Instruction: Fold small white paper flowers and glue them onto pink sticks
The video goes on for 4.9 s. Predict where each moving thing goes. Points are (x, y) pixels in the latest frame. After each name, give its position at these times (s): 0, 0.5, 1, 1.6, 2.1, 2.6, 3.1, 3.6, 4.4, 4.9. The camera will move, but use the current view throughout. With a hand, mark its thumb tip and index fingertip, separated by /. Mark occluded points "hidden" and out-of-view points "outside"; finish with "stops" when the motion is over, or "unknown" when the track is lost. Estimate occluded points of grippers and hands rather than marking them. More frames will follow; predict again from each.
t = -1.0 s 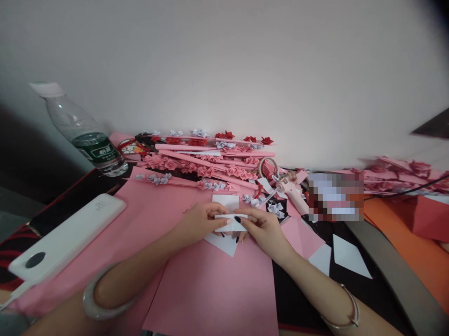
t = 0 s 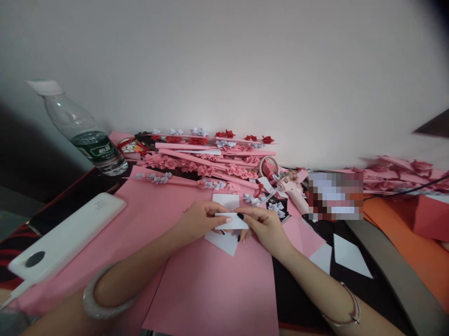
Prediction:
small white folded paper: (232, 222) (232, 222) (232, 222) (232, 222) (233, 233) (234, 234) (232, 220) (231, 223) (238, 217) (236, 210)
left hand: (231, 218)/(234, 218) (230, 219)/(233, 218) (229, 220)/(232, 219) (230, 219)/(231, 222) (229, 231)/(228, 234) (234, 230)/(230, 233) (232, 218)/(226, 221) (231, 216)/(221, 222) (233, 227)/(237, 210) (226, 206)/(233, 208)
right hand: (241, 215)/(231, 208) (241, 215)/(231, 209) (241, 215)/(231, 210) (241, 216)/(233, 212) (234, 227)/(237, 238) (239, 222)/(252, 236) (243, 213)/(247, 214) (240, 218)/(242, 230) (247, 207)/(253, 221) (244, 211)/(245, 214)

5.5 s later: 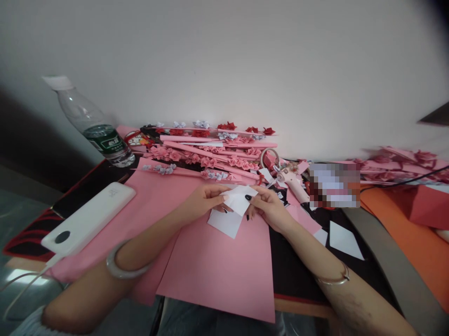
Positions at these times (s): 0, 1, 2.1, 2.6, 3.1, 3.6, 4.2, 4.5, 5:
small white folded paper: (239, 199) (235, 197) (234, 191) (234, 198) (236, 189) (237, 185) (234, 188) (234, 191) (233, 196)
left hand: (230, 198)/(236, 190) (226, 193)/(229, 195) (227, 194)/(230, 190) (228, 195)/(231, 191) (221, 189)/(229, 185) (228, 193)/(230, 196) (229, 191)/(227, 204) (230, 196)/(227, 208) (230, 196)/(226, 211)
right hand: (249, 198)/(241, 191) (244, 203)/(241, 195) (246, 197)/(246, 207) (245, 199)/(243, 205) (259, 197)/(249, 189) (250, 195)/(248, 202) (248, 196)/(248, 204) (247, 202)/(246, 195) (243, 205)/(240, 203)

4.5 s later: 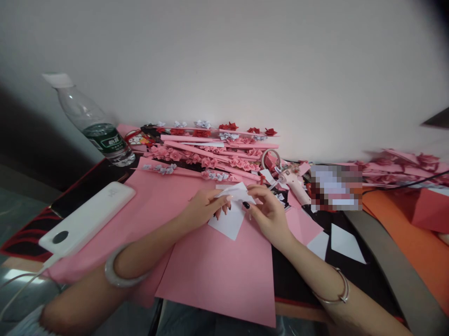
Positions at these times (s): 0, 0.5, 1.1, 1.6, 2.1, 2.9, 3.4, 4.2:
small white folded paper: (236, 192) (234, 197) (246, 197) (248, 206) (244, 204) (242, 197) stops
left hand: (231, 197)/(228, 209) (231, 198)/(227, 212) (235, 196)/(236, 216) (241, 207)/(236, 224) (240, 206)/(232, 224) (237, 200)/(236, 214) (239, 201)/(240, 211) (243, 200)/(237, 199)
right hand: (248, 203)/(248, 196) (244, 207)/(241, 205) (256, 208)/(250, 220) (256, 208)/(256, 223) (247, 210)/(247, 220) (244, 205)/(239, 215) (239, 207)/(233, 211) (247, 205)/(245, 217)

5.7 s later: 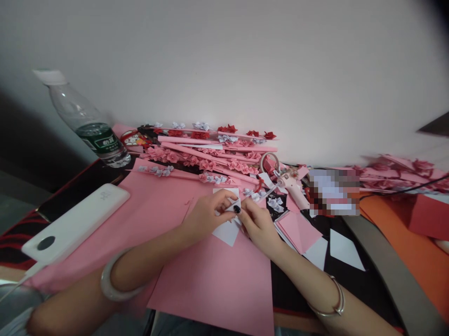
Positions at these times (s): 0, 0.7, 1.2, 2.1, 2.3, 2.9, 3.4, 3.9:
small white folded paper: (235, 206) (235, 202) (235, 210) (235, 220) (239, 224) (240, 226) (239, 226) (237, 220)
left hand: (233, 213)/(236, 202) (233, 203)/(230, 195) (237, 208)/(236, 204) (234, 222)/(232, 230) (236, 227)/(230, 230) (234, 226)/(231, 229) (239, 227)/(228, 229) (239, 217)/(230, 226)
right hand: (238, 210)/(244, 220) (241, 205)/(244, 217) (245, 202)/(247, 211) (235, 214)/(240, 227) (236, 215)/(239, 230) (234, 218)/(239, 230) (240, 212)/(236, 232) (236, 212)/(238, 228)

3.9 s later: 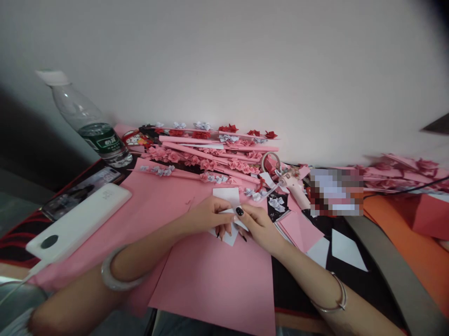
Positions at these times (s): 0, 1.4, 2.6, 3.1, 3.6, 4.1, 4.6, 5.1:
small white folded paper: (238, 219) (232, 209) (236, 213) (238, 215) (237, 215) (237, 214) (236, 217) (239, 222)
left hand: (240, 217)/(231, 226) (235, 205)/(233, 214) (243, 214)/(235, 216) (239, 209)/(235, 219) (238, 208)/(235, 218) (238, 207)/(234, 218) (242, 218)/(233, 221) (242, 225)/(237, 226)
right hand: (237, 211)/(239, 227) (240, 210)/(242, 228) (247, 216)/(248, 233) (248, 216)/(249, 231) (247, 218)/(251, 224) (246, 221)/(250, 221) (246, 224)/(238, 221) (248, 220)/(247, 225)

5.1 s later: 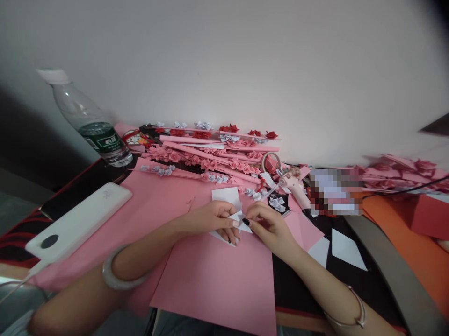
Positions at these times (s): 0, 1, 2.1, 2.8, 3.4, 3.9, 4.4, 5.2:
small white folded paper: (240, 221) (242, 224) (242, 226) (246, 238) (245, 241) (245, 234) (242, 233) (240, 226)
left hand: (243, 224)/(239, 226) (245, 231)/(242, 236) (246, 231)/(243, 235) (245, 242)/(243, 249) (247, 241)/(241, 254) (246, 232)/(238, 237) (249, 242)/(247, 241) (244, 228)/(241, 237)
right hand: (249, 219)/(248, 225) (247, 217)/(251, 225) (245, 216)/(251, 232) (244, 220)/(249, 238) (242, 223)/(249, 241) (243, 221)/(247, 240) (242, 224)/(251, 241) (249, 217)/(252, 230)

